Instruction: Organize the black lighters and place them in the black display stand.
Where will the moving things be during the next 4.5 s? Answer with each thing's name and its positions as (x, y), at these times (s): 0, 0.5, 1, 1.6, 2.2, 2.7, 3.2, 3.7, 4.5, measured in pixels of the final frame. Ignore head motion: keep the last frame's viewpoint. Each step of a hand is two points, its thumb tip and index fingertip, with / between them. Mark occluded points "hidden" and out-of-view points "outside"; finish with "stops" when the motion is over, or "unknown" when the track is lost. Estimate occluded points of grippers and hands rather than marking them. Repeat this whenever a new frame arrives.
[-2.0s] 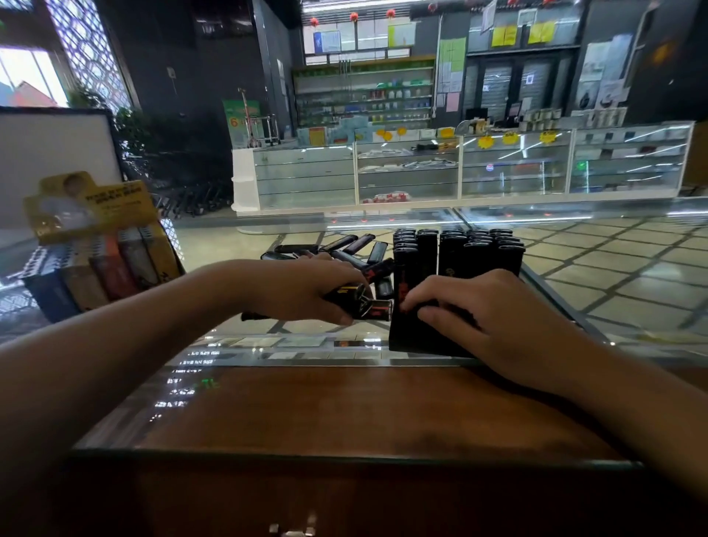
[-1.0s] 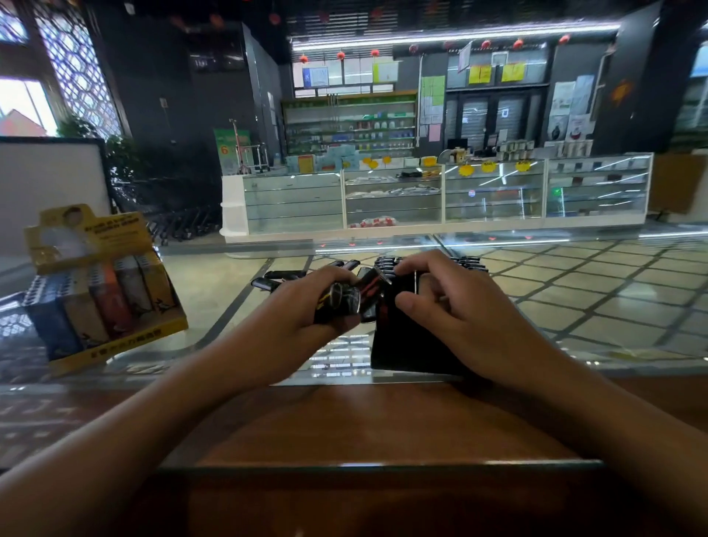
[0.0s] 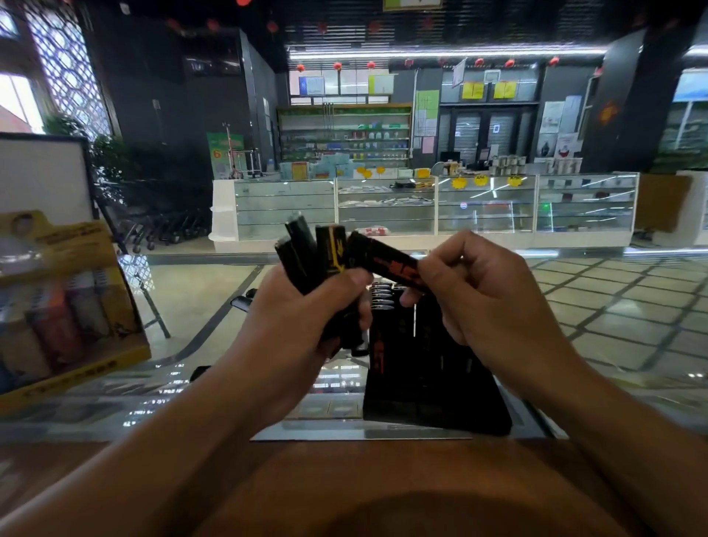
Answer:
black lighter with red lettering: (393, 264) (408, 288) (384, 352) (381, 356) hidden hidden (381, 365) stops
black lighter with yellow lettering: (335, 266) (356, 297) (310, 405) (312, 396) (402, 321) (369, 317) (434, 291) (432, 321) hidden
black lighter with green lettering: (306, 249) (330, 275) hidden hidden (336, 316) (300, 294) (322, 308) (357, 391) (336, 319)
black lighter with yellow lettering: (292, 268) (316, 289) hidden hidden (320, 323) (287, 303) (306, 312) (311, 318) (320, 329)
left hand: (367, 280)/(371, 282) (378, 317)/(379, 271) (326, 422)/(382, 370) (328, 411)/(377, 365) (386, 349)/(386, 332) (356, 320)/(355, 305) (361, 328)/(360, 327) (376, 404)/(397, 386) (377, 328)/(393, 317)
right hand: (421, 258)/(424, 272) (408, 307)/(403, 230) (387, 344)/(392, 306) (385, 340)/(378, 298) (417, 299)/(413, 292) (376, 345)/(389, 343) (435, 282)/(437, 233) (422, 311)/(416, 273) (386, 322)/(383, 302)

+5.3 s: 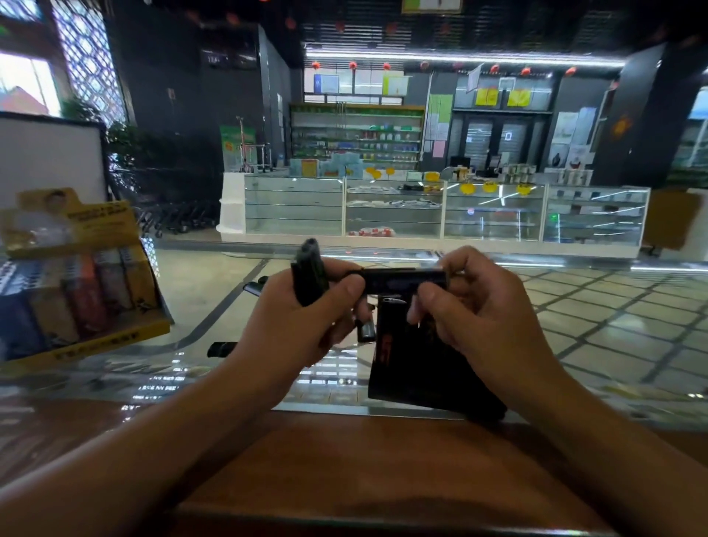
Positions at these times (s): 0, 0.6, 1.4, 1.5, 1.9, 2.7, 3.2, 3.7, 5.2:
black lighter with purple lettering: (400, 281) (422, 294) (465, 296) (467, 320) (463, 334) hidden hidden hidden (461, 338)
black lighter with green lettering: (314, 271) (323, 275) (364, 357) (366, 357) (366, 356) (364, 320) (361, 300) (411, 268) (455, 261)
black lighter with yellow lettering: (301, 285) (308, 288) hidden hidden hidden (350, 322) (348, 309) (318, 289) (357, 346)
left hand: (355, 285)/(366, 285) (361, 290)/(366, 298) (380, 374)/(370, 377) (381, 374)/(373, 376) (381, 376)/(375, 377) (400, 329)/(400, 345) (394, 328)/(387, 338) (370, 298)/(377, 291) (381, 357)/(382, 368)
right hand: (419, 287)/(425, 290) (421, 285)/(413, 240) (463, 282)/(467, 255) (462, 303)/(467, 276) (460, 320)/(460, 290) (416, 308)/(415, 275) (367, 297)/(369, 258) (437, 252)/(438, 241) (451, 258)/(478, 226)

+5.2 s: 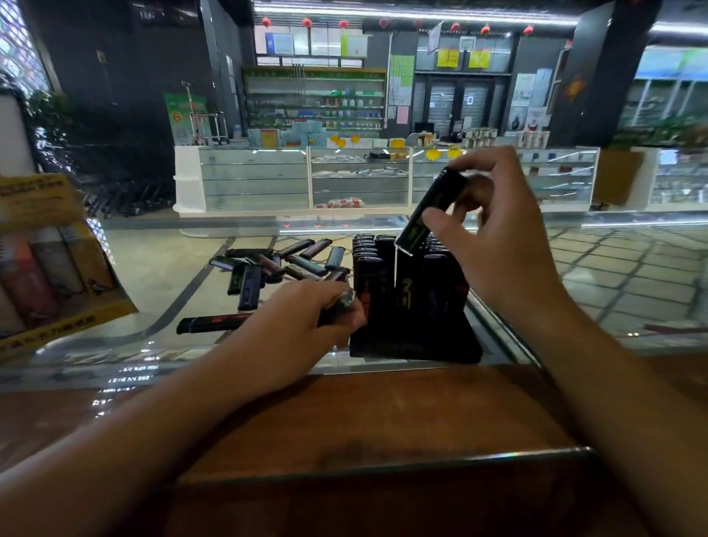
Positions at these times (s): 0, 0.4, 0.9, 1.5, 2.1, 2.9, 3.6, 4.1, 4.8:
black lighter with green lettering: (430, 211) (389, 268) (388, 281) stops
black lighter with yellow lettering: (336, 308) (343, 315) (335, 294) (347, 290) (353, 257) (413, 246) (411, 288) stops
left hand: (361, 317)/(363, 327) (362, 327)/(366, 326) (362, 297)/(366, 307) (381, 315)/(381, 306) (347, 255)/(347, 276) (369, 339)/(363, 334) (368, 351)/(370, 323) (360, 317)/(359, 311) (244, 324)/(251, 303)
right hand: (426, 211)/(451, 176) (376, 256)/(383, 227) (384, 234)/(380, 219) (363, 261)/(344, 245) (368, 263)/(372, 240) (432, 217)/(434, 208) (415, 259)/(413, 248) (407, 260)/(407, 237) (312, 380)/(283, 351)

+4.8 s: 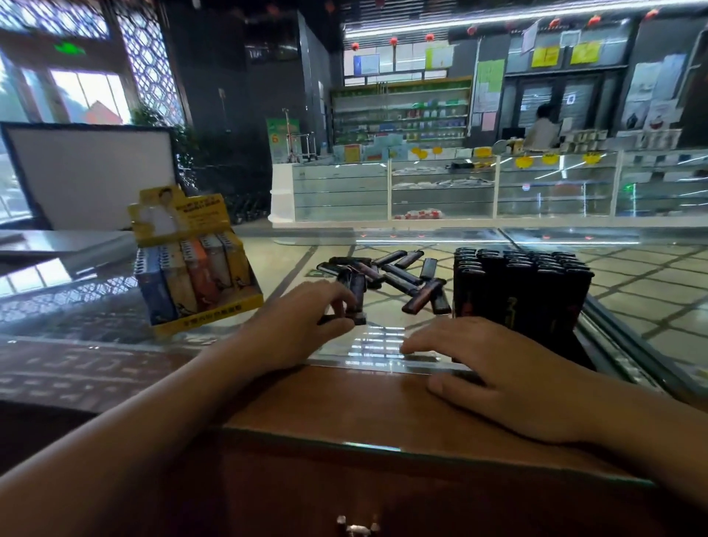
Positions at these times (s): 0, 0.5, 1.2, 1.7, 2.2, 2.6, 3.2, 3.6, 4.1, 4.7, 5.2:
black lighter with green lettering: hidden hidden hidden hidden hidden hidden hidden (358, 273) (512, 307) (527, 295) (559, 280)
black lighter with green lettering: hidden hidden hidden hidden hidden hidden hidden (358, 238) (479, 263) (481, 267) hidden
black lighter with red lettering: hidden hidden hidden (360, 264) (351, 268) (354, 269) (350, 272) (342, 237) (471, 256) (476, 260) (475, 313)
left hand: (353, 322)/(358, 305) (372, 284)/(364, 273) (346, 268)/(349, 259) (350, 284)/(364, 258) (344, 289)/(357, 263) (354, 286)/(355, 273) (341, 293)/(348, 276) (369, 260)/(368, 243) (500, 287)/(502, 270) (497, 291)/(496, 262) (471, 340)/(479, 314)
right hand: (423, 375)/(394, 348) (423, 371)/(408, 366) (419, 361)/(409, 364) (422, 371)/(413, 369) (420, 378)/(413, 365) (421, 380)/(418, 373) (423, 352)/(416, 345) (441, 323)/(444, 314) (525, 252)/(526, 254) (537, 261)/(548, 249) (567, 249)/(583, 240)

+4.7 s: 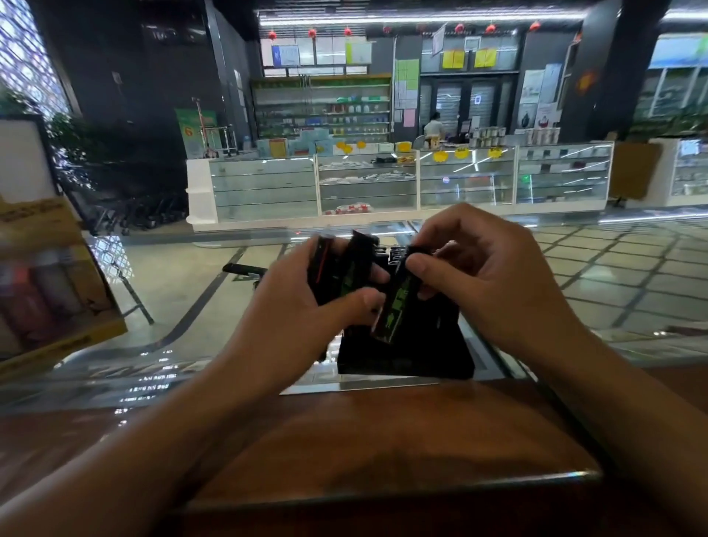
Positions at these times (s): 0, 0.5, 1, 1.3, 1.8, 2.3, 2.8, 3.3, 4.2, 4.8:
black lighter with green lettering: (398, 297) (431, 277) (383, 276) (378, 298) (375, 301) hidden hidden hidden hidden hidden
black lighter with green lettering: (354, 269) hidden hidden hidden hidden (371, 284) (393, 274) (380, 302) hidden hidden
black lighter with purple lettering: hidden hidden hidden hidden hidden hidden hidden hidden (318, 360) (378, 284)
black lighter with red lettering: (321, 268) (335, 321) (329, 329) (332, 327) (326, 309) (320, 304) (313, 311) (319, 312) (313, 286) (319, 301)
left hand: (373, 294)/(369, 263) (354, 349)/(357, 320) (355, 348)/(355, 328) (358, 348)/(356, 331) (362, 327)/(354, 307) (364, 323)/(367, 300) (343, 333)/(336, 323) (343, 332)/(346, 321) (341, 270)/(359, 275) (355, 305)/(366, 318)
right hand: (408, 259)/(416, 246) (439, 244)/(452, 234) (380, 250)/(395, 242) (375, 278)/(380, 260) (393, 255)/(399, 236) (395, 252)/(395, 234) (399, 253)/(407, 233) (373, 283)/(379, 260) (332, 319)/(346, 245) (396, 242)/(386, 226)

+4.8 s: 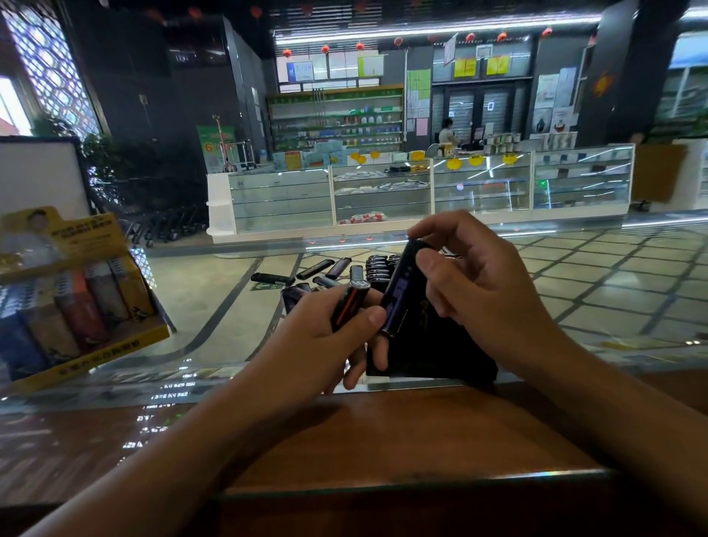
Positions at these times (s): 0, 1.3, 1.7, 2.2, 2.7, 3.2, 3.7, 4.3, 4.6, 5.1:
black lighter with purple lettering: (404, 290) (459, 260) (468, 311) (467, 313) (455, 317) hidden hidden hidden hidden hidden
black lighter with red lettering: (350, 306) (356, 327) (363, 334) (362, 335) (362, 335) (369, 316) (377, 271) (393, 316) (409, 300) (381, 322)
left hand: (383, 309)/(393, 322) (381, 340)/(384, 340) (382, 347)/(383, 339) (381, 348)/(385, 343) (384, 346)/(383, 350) (396, 340)/(399, 340) (359, 282)/(370, 283) (395, 318)/(392, 338) (372, 324)/(364, 310) (383, 367)/(371, 330)
right hand: (420, 251)/(411, 236) (459, 240)/(478, 220) (448, 294)/(459, 275) (456, 294)/(462, 276) (447, 290)/(451, 278) (393, 307)/(384, 272) (412, 274)/(414, 271) (399, 290)/(378, 256) (413, 272)/(420, 257) (390, 301)/(397, 285)

